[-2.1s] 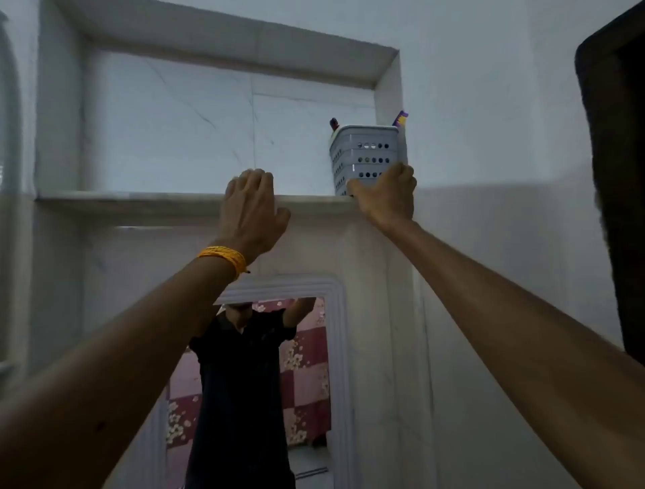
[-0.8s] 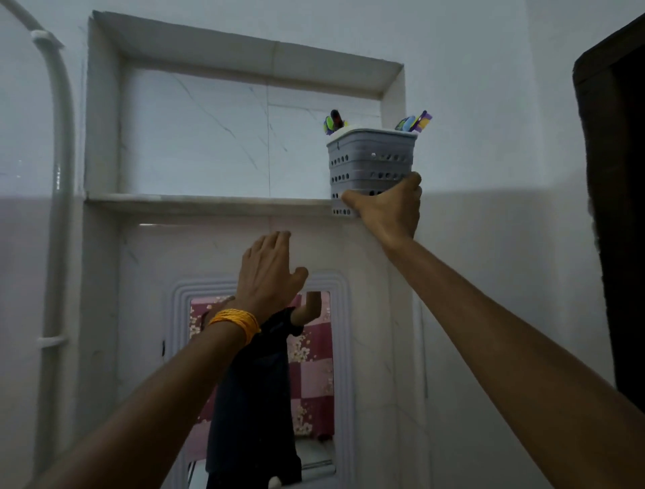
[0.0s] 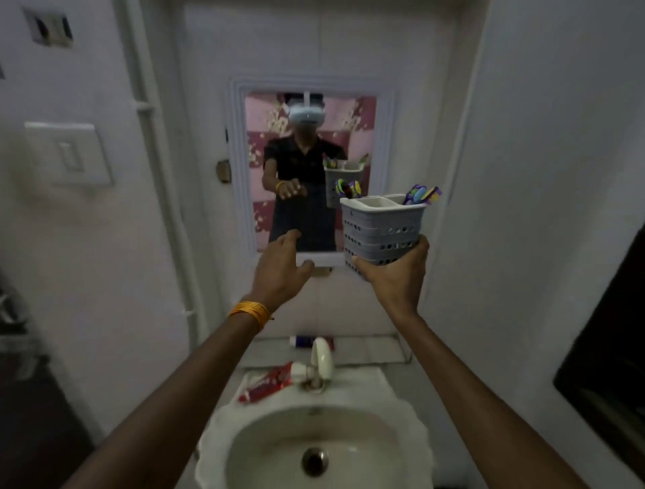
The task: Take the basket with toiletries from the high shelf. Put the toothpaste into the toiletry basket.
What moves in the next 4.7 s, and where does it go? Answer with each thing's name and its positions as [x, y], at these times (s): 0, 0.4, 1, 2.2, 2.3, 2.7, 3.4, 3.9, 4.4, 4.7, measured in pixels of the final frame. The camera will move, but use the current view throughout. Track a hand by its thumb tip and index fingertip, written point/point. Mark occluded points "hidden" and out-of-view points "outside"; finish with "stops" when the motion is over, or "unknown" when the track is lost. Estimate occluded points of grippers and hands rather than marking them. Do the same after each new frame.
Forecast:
gray perforated toiletry basket: [383, 235] [357, 306] [356, 349] [355, 362] [356, 362] [359, 363] stops
red toothpaste tube: [268, 383] [268, 383] [274, 377] [298, 309] [313, 312] [345, 349] [349, 351] [349, 351] [352, 360] [356, 363]
left hand: [311, 260]/[296, 230] [269, 347]/[260, 328] [268, 389]/[256, 377] [289, 309]/[285, 300] [304, 307]/[302, 296] [341, 334]/[339, 325] [349, 330]/[345, 323] [351, 332]/[347, 326] [349, 347]/[347, 339] [356, 360]/[353, 345]
right hand: [352, 256]/[410, 234] [330, 330]/[379, 310] [332, 377]/[372, 356] [328, 388]/[369, 368] [329, 388]/[369, 367] stops

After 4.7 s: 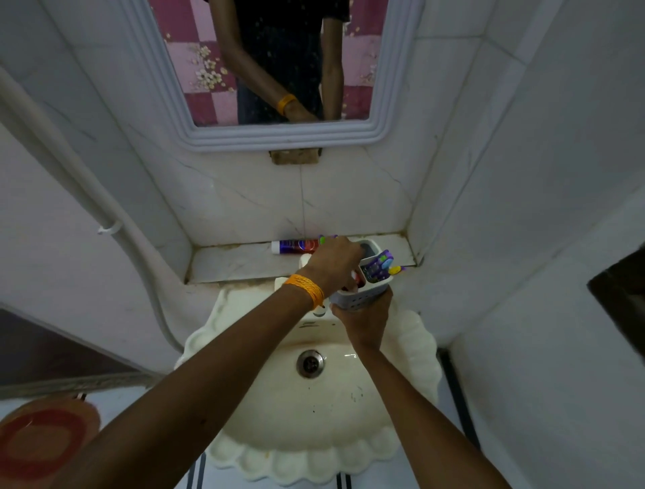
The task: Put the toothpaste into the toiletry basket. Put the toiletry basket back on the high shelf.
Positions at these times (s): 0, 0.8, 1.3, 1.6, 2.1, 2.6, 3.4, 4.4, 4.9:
gray perforated toiletry basket: [363, 276] [358, 274] [358, 275] [358, 274] [356, 275] [355, 276] [357, 276] [385, 257] [432, 197]
red toothpaste tube: [357, 281] [342, 274] stops
purple toothpaste tube with white cap: [296, 246] [296, 246] [297, 244] [274, 223] [341, 217] [354, 227] [361, 247] [389, 219] [389, 219]
left hand: [357, 282]/[353, 261] [276, 250]/[275, 234] [281, 252]/[281, 239] [262, 219]/[262, 204] [331, 208]/[343, 189] [348, 212]/[358, 198] [361, 243]/[363, 237] [301, 198]/[301, 189] outside
right hand: [327, 305]/[375, 281] [327, 305]/[375, 279] [325, 305]/[371, 280] [324, 306]/[371, 280] [325, 310]/[374, 281] [326, 308]/[375, 279] [327, 305]/[377, 277] [349, 294]/[409, 267] [358, 250]/[477, 188]

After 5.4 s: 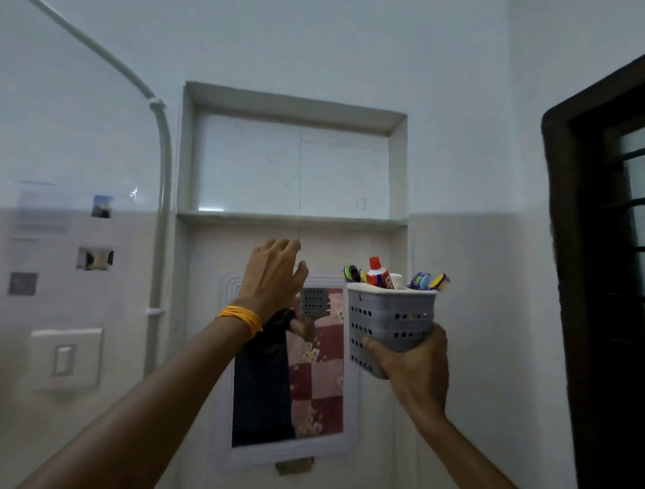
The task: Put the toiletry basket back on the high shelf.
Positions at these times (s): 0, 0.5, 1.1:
gray perforated toiletry basket: [390, 327] [390, 207] [379, 184]
left hand: [303, 260]/[297, 248] [318, 218]/[306, 203] [324, 216]/[309, 221]
right hand: [365, 343]/[417, 323] [369, 213]/[414, 209] [359, 187]/[400, 185]

